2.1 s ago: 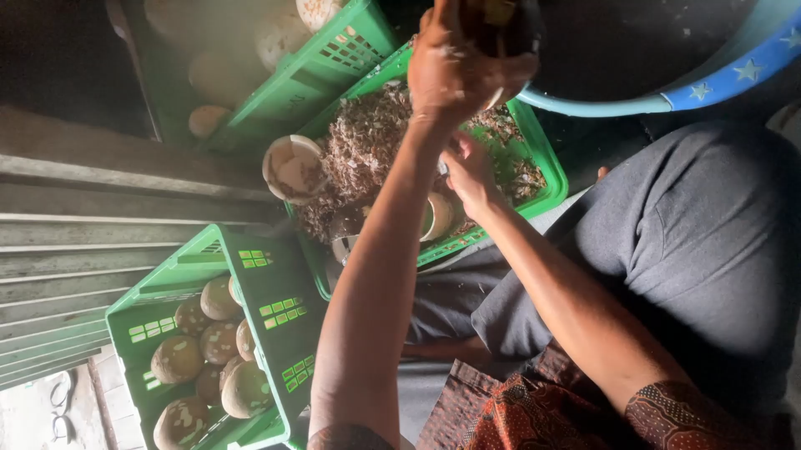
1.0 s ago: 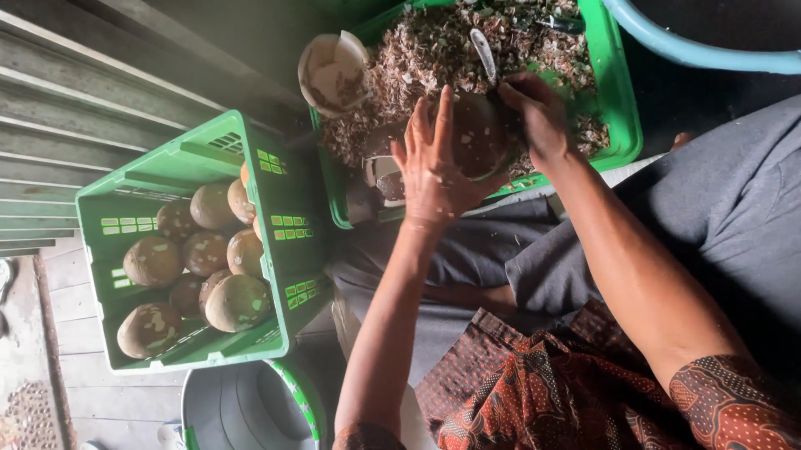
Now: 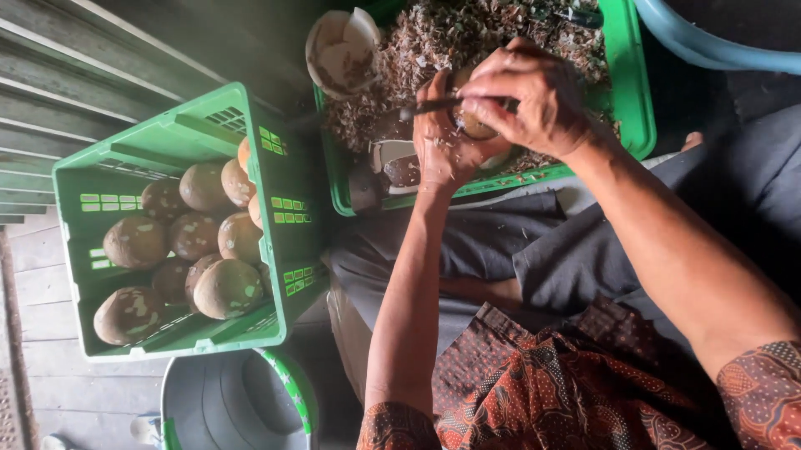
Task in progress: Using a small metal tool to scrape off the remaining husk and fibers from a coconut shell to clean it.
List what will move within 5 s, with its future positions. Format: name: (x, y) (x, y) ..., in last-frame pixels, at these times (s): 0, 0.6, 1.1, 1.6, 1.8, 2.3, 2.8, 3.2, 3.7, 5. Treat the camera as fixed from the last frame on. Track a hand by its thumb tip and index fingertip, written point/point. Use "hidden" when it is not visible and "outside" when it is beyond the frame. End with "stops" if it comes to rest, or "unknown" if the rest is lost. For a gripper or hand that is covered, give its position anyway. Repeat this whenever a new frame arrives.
brown coconut: (477, 115) (473, 118) (483, 105) (487, 113) (489, 118) (486, 116) (480, 118) (487, 108) (486, 116) (494, 113)
small metal scraping tool: (441, 105) (447, 119) (469, 92) (492, 75) (504, 67) (451, 92) (455, 93) (498, 79) (499, 90) (481, 70)
left hand: (502, 130)/(442, 71) (511, 131)/(448, 78) (522, 126)/(442, 64) (516, 131)/(447, 74) (513, 159)/(466, 65) (516, 125)/(470, 100) (510, 124)/(479, 84) (518, 133)/(462, 79) (514, 143)/(461, 90) (518, 150)/(456, 80)
right hand: (467, 97)/(467, 92) (460, 120)/(460, 109) (480, 91)/(477, 92) (500, 80)/(496, 84) (517, 85)/(511, 84) (471, 88)/(472, 86) (479, 101)/(475, 96) (502, 72)/(500, 72) (509, 90)/(508, 89) (493, 77)/(492, 73)

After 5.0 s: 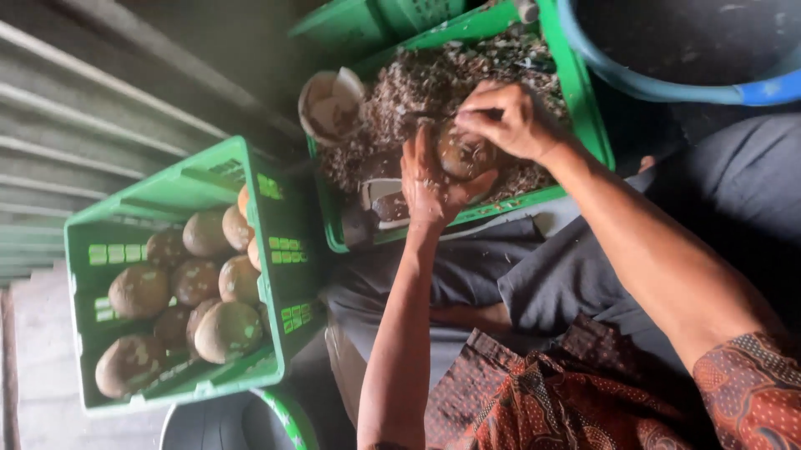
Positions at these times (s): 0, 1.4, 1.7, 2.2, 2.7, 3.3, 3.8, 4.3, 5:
small metal scraping tool: (448, 115) (473, 99) (440, 106) (470, 107) (468, 113) (481, 97) (423, 140) (448, 118) (456, 122)
left hand: (490, 181)/(429, 124) (497, 172)/(426, 116) (494, 154)/(442, 114) (499, 160)/(445, 116) (499, 182)/(439, 122) (494, 169)/(426, 126) (495, 161)/(431, 118) (499, 165)/(427, 127) (489, 171)/(431, 121)
right hand: (458, 120)/(458, 118) (489, 119)/(483, 117) (457, 114)/(458, 112) (471, 113)/(472, 108) (480, 125)/(483, 114) (497, 111)/(493, 110) (448, 137)/(450, 129) (470, 122)/(465, 118) (474, 127)/(476, 125)

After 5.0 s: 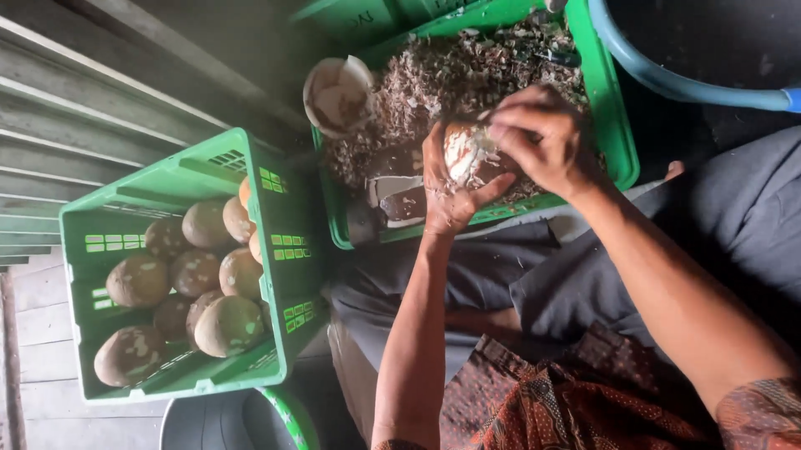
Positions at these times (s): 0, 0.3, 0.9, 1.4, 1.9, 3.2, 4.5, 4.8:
brown coconut: (473, 154) (469, 155) (477, 156) (486, 143) (486, 160) (495, 152) (493, 140) (497, 144)
small metal scraping tool: (473, 121) (427, 142) (441, 126) (506, 97) hidden (463, 107) (494, 97) (499, 91)
left hand: (506, 175)/(445, 119) (503, 176)/(443, 113) (510, 178)/(446, 128) (517, 176)/(447, 115) (522, 178)/(441, 123) (525, 185)/(462, 119) (528, 160)/(459, 114) (528, 181)/(463, 104)
right hand: (493, 128)/(494, 125) (454, 138)/(447, 130) (452, 124)/(453, 120) (519, 108)/(516, 99) (471, 141)/(467, 143) (484, 111)/(479, 110) (505, 102)/(503, 105) (522, 109)/(515, 104)

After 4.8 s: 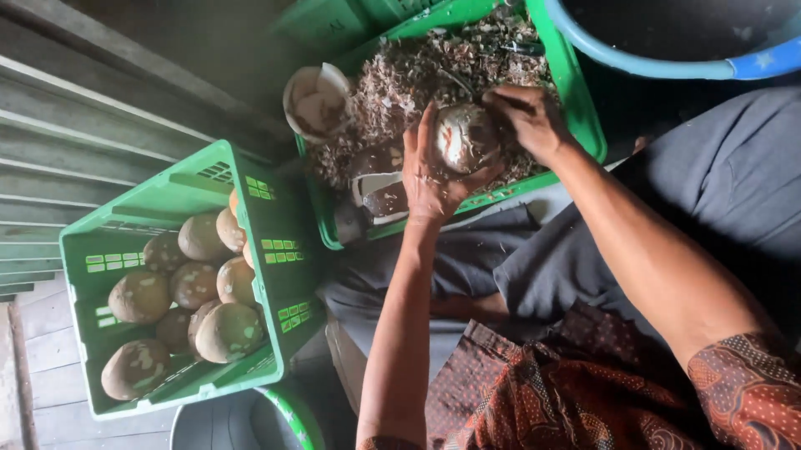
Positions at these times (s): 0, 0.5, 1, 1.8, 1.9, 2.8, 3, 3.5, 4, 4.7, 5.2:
small metal scraping tool: (466, 87) (422, 125) (441, 106) (472, 98) (459, 111) (432, 123) (476, 98) (440, 110) (435, 99) (435, 126) (425, 142)
left hand: (499, 170)/(431, 102) (499, 153)/(425, 105) (501, 149)/(418, 112) (488, 158)/(432, 109) (497, 154)/(430, 110) (491, 149)/(412, 126) (494, 169)/(429, 114) (487, 143)/(443, 101) (487, 136)/(449, 117) (498, 149)/(443, 101) (473, 134)/(426, 104)
right hand: (490, 103)/(482, 98) (452, 117)/(446, 119) (458, 111)/(456, 108) (483, 104)/(477, 99) (473, 114)/(472, 109) (458, 122)/(459, 115) (489, 104)/(486, 107) (462, 112)/(462, 111) (455, 106)/(456, 104) (458, 128)/(457, 122) (448, 140)/(446, 132)

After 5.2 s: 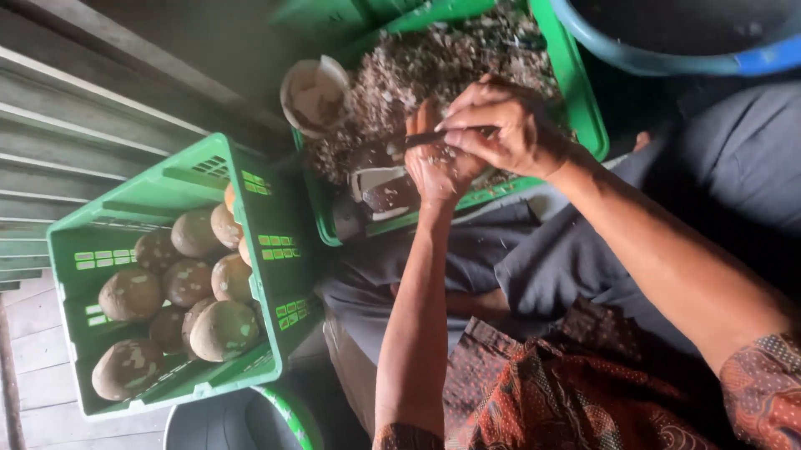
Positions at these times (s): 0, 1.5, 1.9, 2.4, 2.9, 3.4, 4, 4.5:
brown coconut: (461, 140) (461, 146) (465, 135) (471, 124) (471, 121) (468, 122) (468, 127) (470, 134)
small metal scraping tool: (425, 138) (425, 133) (432, 116) (484, 66) (459, 91) (478, 88) (469, 83) (446, 92)
left hand: (473, 130)/(426, 99) (474, 135)/(458, 119) (491, 149)/(443, 128) (505, 141)/(435, 81) (501, 137)/(447, 97) (493, 145)/(445, 99) (498, 154)/(437, 102) (498, 152)/(429, 110)
right hand: (448, 136)/(446, 128) (442, 135)/(439, 124) (452, 120)/(456, 112) (499, 91)/(498, 80) (472, 95)/(472, 96) (492, 97)/(485, 85) (479, 100)/(479, 95) (456, 97)/(460, 103)

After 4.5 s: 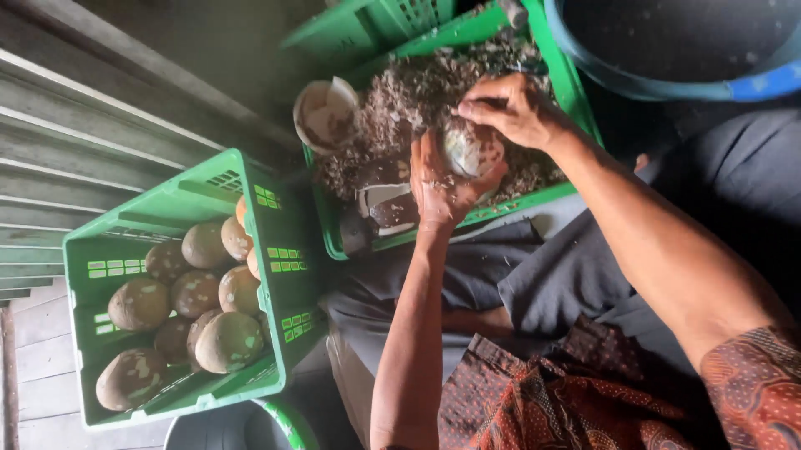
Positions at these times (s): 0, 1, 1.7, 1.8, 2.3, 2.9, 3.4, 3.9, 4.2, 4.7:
brown coconut: (473, 150) (457, 146) (463, 141) (460, 140) (471, 143) (468, 149) (473, 131) (471, 143) stops
small metal scraping tool: (451, 110) (438, 127) (448, 115) (442, 122) (482, 97) (436, 124) (465, 99) (476, 103) (457, 108) (489, 87)
left hand: (500, 168)/(433, 127) (491, 163)/(432, 131) (500, 154)/(438, 126) (495, 153)/(436, 133) (506, 164)/(445, 120) (498, 169)/(448, 130) (503, 156)/(443, 107) (488, 160)/(431, 116) (504, 155)/(443, 113) (498, 163)/(435, 122)
right hand: (460, 115)/(464, 121) (459, 136)/(459, 136) (464, 124)/(464, 121) (460, 134)/(459, 128) (495, 110)/(493, 111) (454, 134)/(452, 128) (480, 106)/(481, 99) (495, 111)/(483, 102) (464, 116)/(463, 110) (497, 106)/(496, 106)

